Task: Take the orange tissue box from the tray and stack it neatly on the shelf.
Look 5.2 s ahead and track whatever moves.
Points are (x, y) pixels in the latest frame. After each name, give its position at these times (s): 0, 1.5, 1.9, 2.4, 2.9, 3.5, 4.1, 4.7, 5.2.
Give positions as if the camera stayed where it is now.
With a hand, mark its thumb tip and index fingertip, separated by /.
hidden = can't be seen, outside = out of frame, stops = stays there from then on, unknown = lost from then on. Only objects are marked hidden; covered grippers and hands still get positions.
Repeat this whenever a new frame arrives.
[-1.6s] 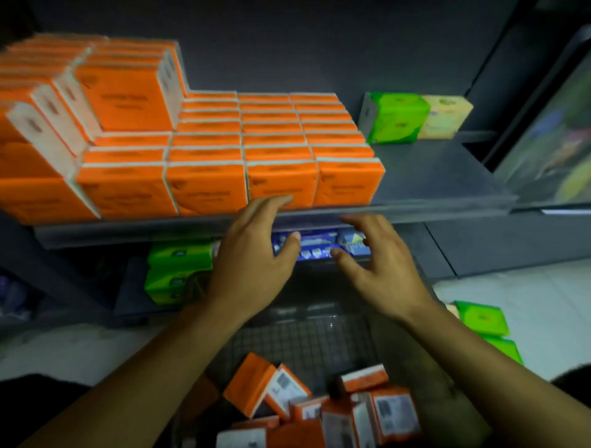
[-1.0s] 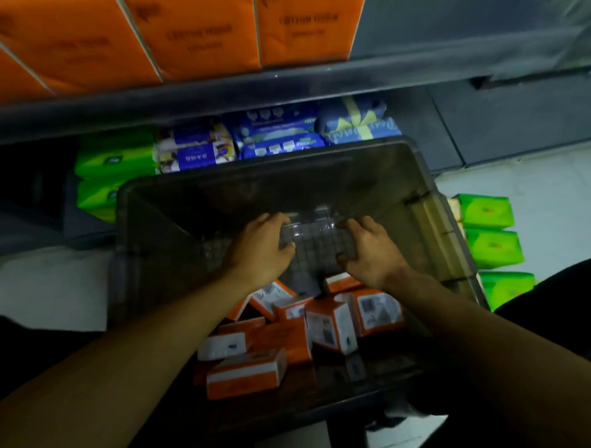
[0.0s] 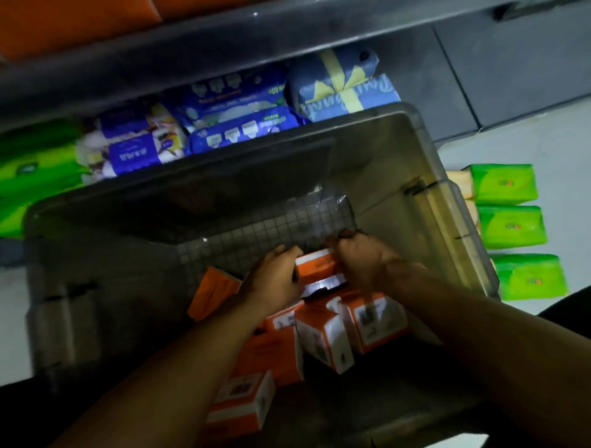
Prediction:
orange cotton tissue pack: (284, 319) (284, 319) (284, 319) (284, 319) (284, 319) (284, 319) (281, 312) (288, 302) (227, 242)

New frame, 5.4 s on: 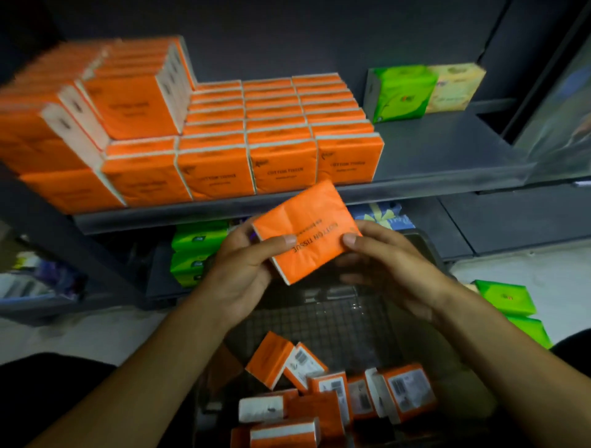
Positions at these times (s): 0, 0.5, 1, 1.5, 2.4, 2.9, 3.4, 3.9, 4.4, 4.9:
orange cotton tissue pack: (307, 232) (253, 168) (203, 134) (156, 121) (138, 123) (132, 110) stops
orange cotton tissue pack: (270, 359) (270, 359) (270, 359) (270, 359) (270, 359) (270, 359) (274, 370) (273, 354) (277, 355) (311, 278)
left hand: (291, 236)/(291, 212) (269, 190)/(224, 166) (174, 130)/(145, 107) (127, 114)/(96, 99) (124, 120)/(101, 104) (265, 197)/(264, 193) (293, 349)/(292, 342) (270, 351)/(266, 343) (271, 344)/(269, 341) (292, 268)/(283, 250)
right hand: (336, 242)/(328, 231) (268, 183)/(276, 148) (207, 126)/(206, 93) (157, 116)/(167, 83) (140, 112)/(166, 88) (285, 212)/(286, 210) (309, 350)/(310, 345) (277, 341)/(288, 334) (273, 342)/(285, 340) (317, 279)/(323, 272)

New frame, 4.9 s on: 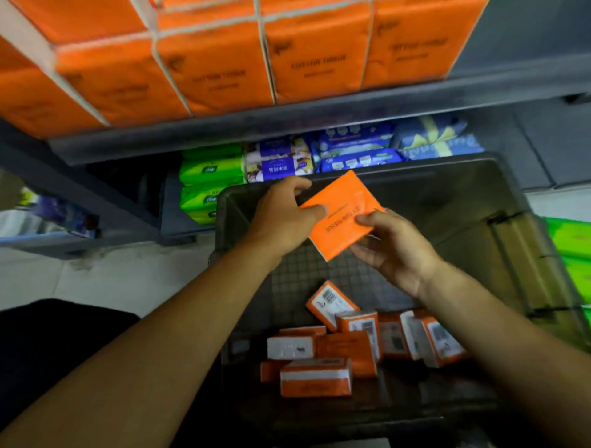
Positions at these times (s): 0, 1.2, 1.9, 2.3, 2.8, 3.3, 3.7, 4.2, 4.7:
orange cotton tissue pack: (343, 214) outside outside outside outside outside outside outside outside
left hand: (325, 205)/(313, 182) outside outside outside outside outside outside (70, 7)/outside (321, 170)/(315, 153)
right hand: (357, 219)/(364, 210) outside outside outside outside outside outside (119, 11)/outside (364, 158)/(379, 136)

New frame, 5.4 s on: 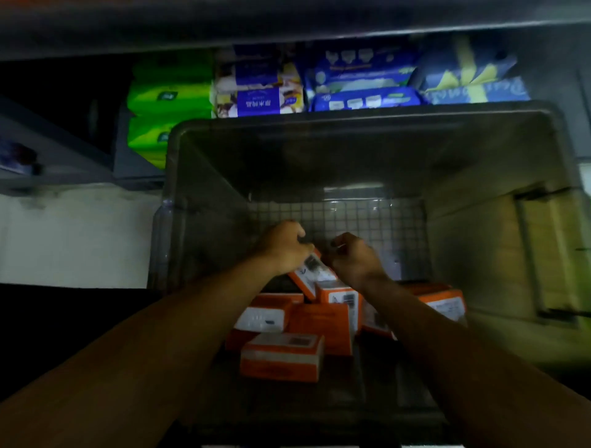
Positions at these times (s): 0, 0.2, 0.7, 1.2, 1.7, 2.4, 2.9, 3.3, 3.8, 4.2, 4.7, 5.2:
orange cotton tissue pack: (312, 272) (314, 268) (318, 253) (343, 184) hidden hidden hidden outside outside outside stops
left hand: (310, 244)/(307, 237) (312, 254)/(308, 249) (316, 235)/(307, 246) (314, 172)/(299, 165) outside unknown
right hand: (322, 252)/(327, 245) (325, 264)/(326, 261) (325, 258)/(332, 244) (377, 170)/(381, 174) unknown

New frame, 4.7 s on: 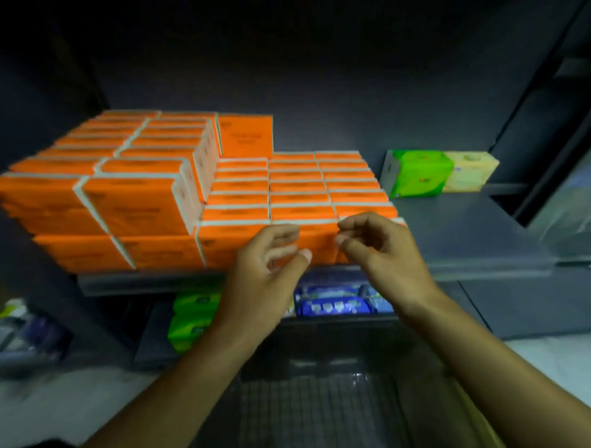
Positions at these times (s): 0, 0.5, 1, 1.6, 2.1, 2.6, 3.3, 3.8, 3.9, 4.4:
orange cotton tissue pack: outside outside outside outside (346, 323) (277, 198) (267, 163) (266, 140) (258, 135) (240, 135)
left hand: (310, 256)/(306, 234) (334, 369)/(330, 351) (317, 435)/(312, 422) (326, 441)/(322, 433) (328, 316)/(317, 289) (253, 209)/(242, 172) (247, 169)/(233, 140) (267, 137)/(250, 124) (265, 135)/(247, 124) (247, 132)/(221, 126)
right hand: (336, 243)/(337, 232) (330, 379)/(332, 372) outside outside (364, 322)/(363, 298) (318, 202)/(325, 169) (297, 166)/(305, 141) (288, 146)/(293, 128) (282, 143)/(287, 125) (263, 143)/(270, 131)

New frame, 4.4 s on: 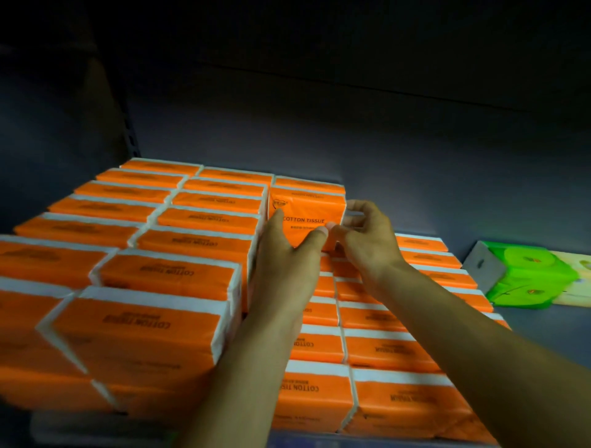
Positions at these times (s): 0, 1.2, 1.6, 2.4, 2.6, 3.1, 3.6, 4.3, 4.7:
left hand: (323, 219)/(282, 201) (451, 366)/(454, 352) outside outside outside outside outside outside outside/(459, 422)
right hand: (330, 224)/(339, 208) (496, 390)/(507, 378) outside outside outside outside outside outside outside

